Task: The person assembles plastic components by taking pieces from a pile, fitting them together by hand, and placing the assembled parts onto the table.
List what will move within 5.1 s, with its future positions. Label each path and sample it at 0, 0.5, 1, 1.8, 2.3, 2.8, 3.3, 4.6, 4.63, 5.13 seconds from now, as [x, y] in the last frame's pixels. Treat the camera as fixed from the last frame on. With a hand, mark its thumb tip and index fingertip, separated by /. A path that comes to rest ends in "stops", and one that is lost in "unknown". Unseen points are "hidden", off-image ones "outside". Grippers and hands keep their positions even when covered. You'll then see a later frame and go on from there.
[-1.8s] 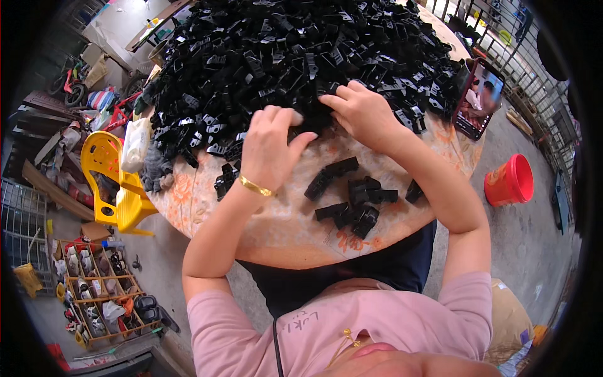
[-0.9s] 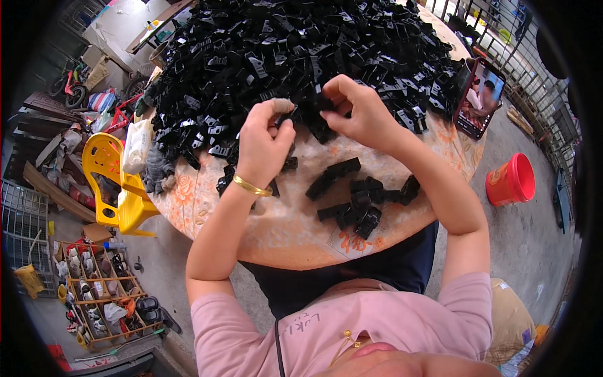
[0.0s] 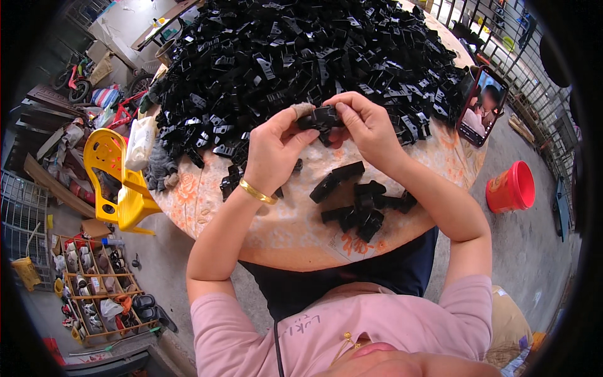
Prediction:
black plastic clip piece: hidden hidden hidden [308, 127] [309, 125] [312, 131] [340, 169] hidden hidden hidden
black plastic clip cover: hidden hidden hidden [330, 116] [325, 121] [323, 133] [352, 170] hidden hidden hidden
left hand: [310, 134]/[310, 108] [315, 129]/[304, 100] [345, 173]/[352, 163] [324, 137]/[314, 118] [320, 139]/[311, 123] [311, 130]/[308, 110] [337, 172]/[343, 142] [315, 136]/[313, 113] stops
right hand: [337, 108]/[324, 110] [322, 119]/[321, 107] [350, 117]/[329, 103] [335, 122]/[319, 107] [325, 136]/[318, 115] [328, 142]/[316, 117] [342, 122]/[336, 110] [328, 134]/[318, 104] [329, 131]/[320, 100] [337, 105]/[332, 118]

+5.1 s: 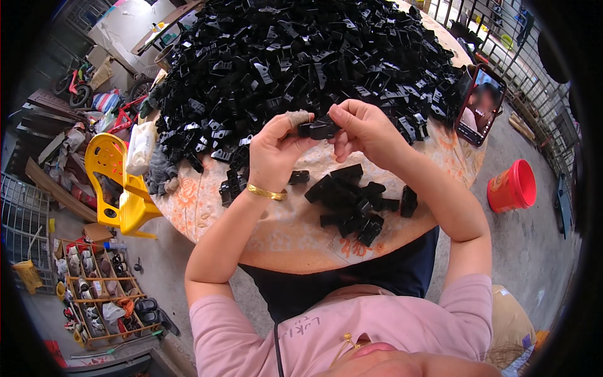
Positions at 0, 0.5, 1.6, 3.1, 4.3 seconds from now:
black plastic clip piece: [299, 177] hidden [303, 161] hidden hidden
black plastic clip cover: hidden hidden hidden [379, 120] [326, 122]
left hand: [313, 143]/[310, 117] [325, 145]/[301, 106] [304, 175]/[302, 156] [344, 204]/[358, 176] [321, 132]/[313, 117]
right hand: [333, 108]/[329, 121] [325, 116]/[333, 119] [341, 138]/[330, 125] [374, 131]/[387, 115] [339, 129]/[327, 107]

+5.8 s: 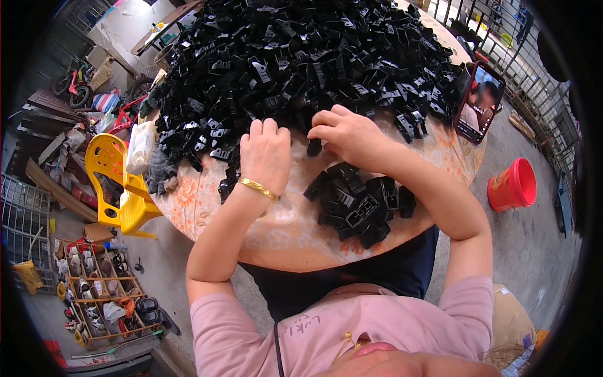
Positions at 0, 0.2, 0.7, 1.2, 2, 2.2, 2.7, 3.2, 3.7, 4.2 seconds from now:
black plastic clip cover: [315, 146] [315, 149] [320, 122] [312, 126] hidden hidden hidden hidden hidden hidden
black plastic clip piece: hidden hidden hidden hidden [288, 147] [306, 121] [305, 117] [320, 141] hidden hidden
black plastic clip cover: hidden hidden hidden hidden [350, 102] [334, 101] [321, 121] [328, 145] hidden hidden
black plastic clip cover: hidden hidden hidden hidden hidden hidden hidden hidden [366, 113] [322, 108]
left hand: [282, 153]/[282, 139] [281, 154]/[283, 139] [311, 135]/[308, 111] [303, 130]/[300, 104] [282, 155]/[285, 139] [312, 131]/[311, 116] [313, 130]/[304, 107] [322, 155]/[319, 113] [280, 142]/[270, 135] [308, 127]/[307, 108]
right hand: [328, 146]/[314, 138] [327, 147]/[313, 140] [326, 122]/[319, 114] [318, 130]/[312, 116] [361, 109]/[342, 97] [338, 112]/[330, 92] [324, 131]/[326, 108] [338, 163]/[327, 139] [374, 126]/[369, 109] [334, 115]/[330, 100]

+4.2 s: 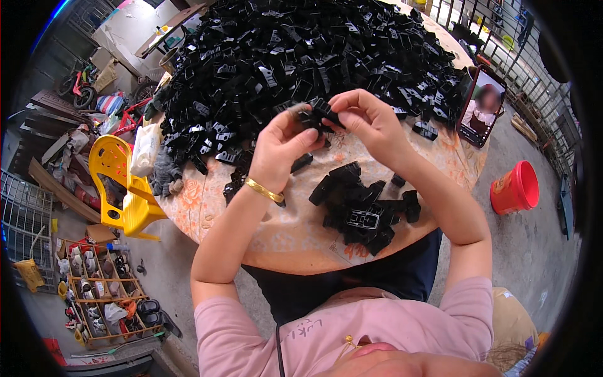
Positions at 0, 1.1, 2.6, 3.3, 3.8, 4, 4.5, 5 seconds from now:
black plastic clip cover: [327, 111] [326, 126] hidden hidden hidden hidden hidden hidden
black plastic clip piece: hidden hidden hidden [323, 135] [309, 125] [310, 134] [319, 150] [325, 150]
black plastic clip cover: hidden hidden hidden hidden [339, 124] [328, 133] [326, 149] [340, 145]
left hand: [312, 131]/[311, 112] [319, 139]/[313, 114] [370, 232]/[387, 211] [313, 134]/[317, 128] [295, 118]/[306, 113] [299, 122]/[310, 117] [314, 134]/[329, 133] [334, 162]/[338, 140]
right hand: [338, 118]/[334, 104] [333, 111]/[332, 121] [332, 127]/[326, 110] [355, 109]/[355, 97] [347, 128]/[323, 103] [343, 133]/[328, 109] [337, 151]/[322, 135] [350, 145]/[338, 133]

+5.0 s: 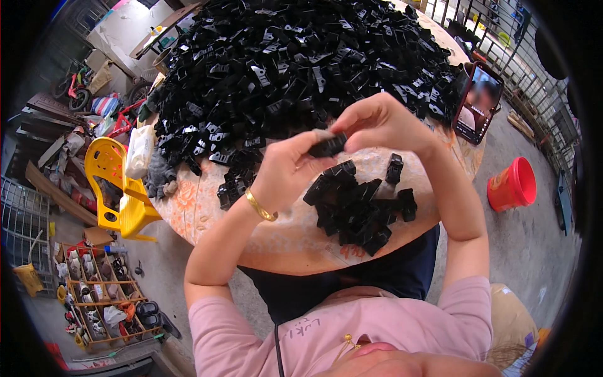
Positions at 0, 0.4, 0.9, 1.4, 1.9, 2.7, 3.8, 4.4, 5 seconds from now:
black plastic clip piece: hidden [323, 138] [306, 135] [305, 120] [304, 120] [306, 120] hidden hidden hidden
black plastic clip cover: hidden hidden [326, 127] [319, 115] [328, 114] [323, 121] hidden hidden hidden
left hand: [329, 161]/[333, 139] [314, 146]/[323, 124] [316, 142]/[306, 128] [308, 126]/[307, 110] [312, 132]/[307, 111] [310, 134]/[300, 110] [304, 148]/[289, 133] [299, 124]/[313, 112] [322, 146]/[312, 111]
right hand: [345, 144]/[332, 132] [351, 112]/[353, 101] [338, 120]/[331, 115] [326, 127]/[318, 105] [325, 128]/[326, 110] [327, 136]/[316, 107] [359, 126]/[361, 110] [331, 132]/[320, 125] [334, 135]/[317, 119]

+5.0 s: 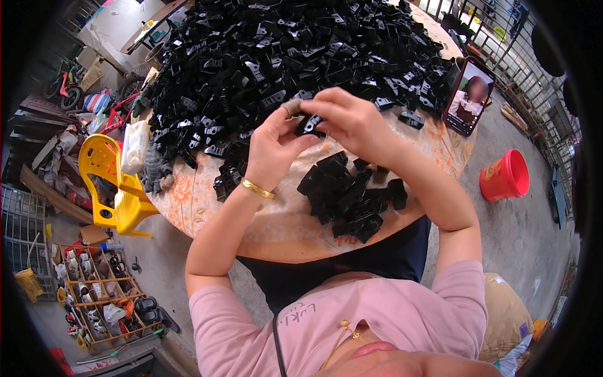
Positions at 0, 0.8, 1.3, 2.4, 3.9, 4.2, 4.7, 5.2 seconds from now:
black plastic clip cover: hidden [325, 112] [318, 112] [313, 120] hidden hidden hidden hidden
black plastic clip piece: hidden hidden hidden hidden hidden hidden [303, 98] [310, 120]
black plastic clip cover: hidden hidden hidden hidden [342, 101] [341, 103] [331, 92] [320, 117]
left hand: [314, 138]/[304, 103] [310, 135]/[313, 120] [311, 133]/[303, 116] [310, 127]/[284, 91] [276, 111]/[269, 91] [290, 109]/[299, 91] [296, 96]/[303, 89] [307, 115]/[313, 109]
right hand: [326, 127]/[310, 112] [328, 119]/[326, 98] [325, 114]/[324, 99] [317, 133]/[304, 104] [345, 111]/[336, 86] [346, 110]/[334, 94] [332, 104]/[327, 74] [329, 125]/[309, 103]

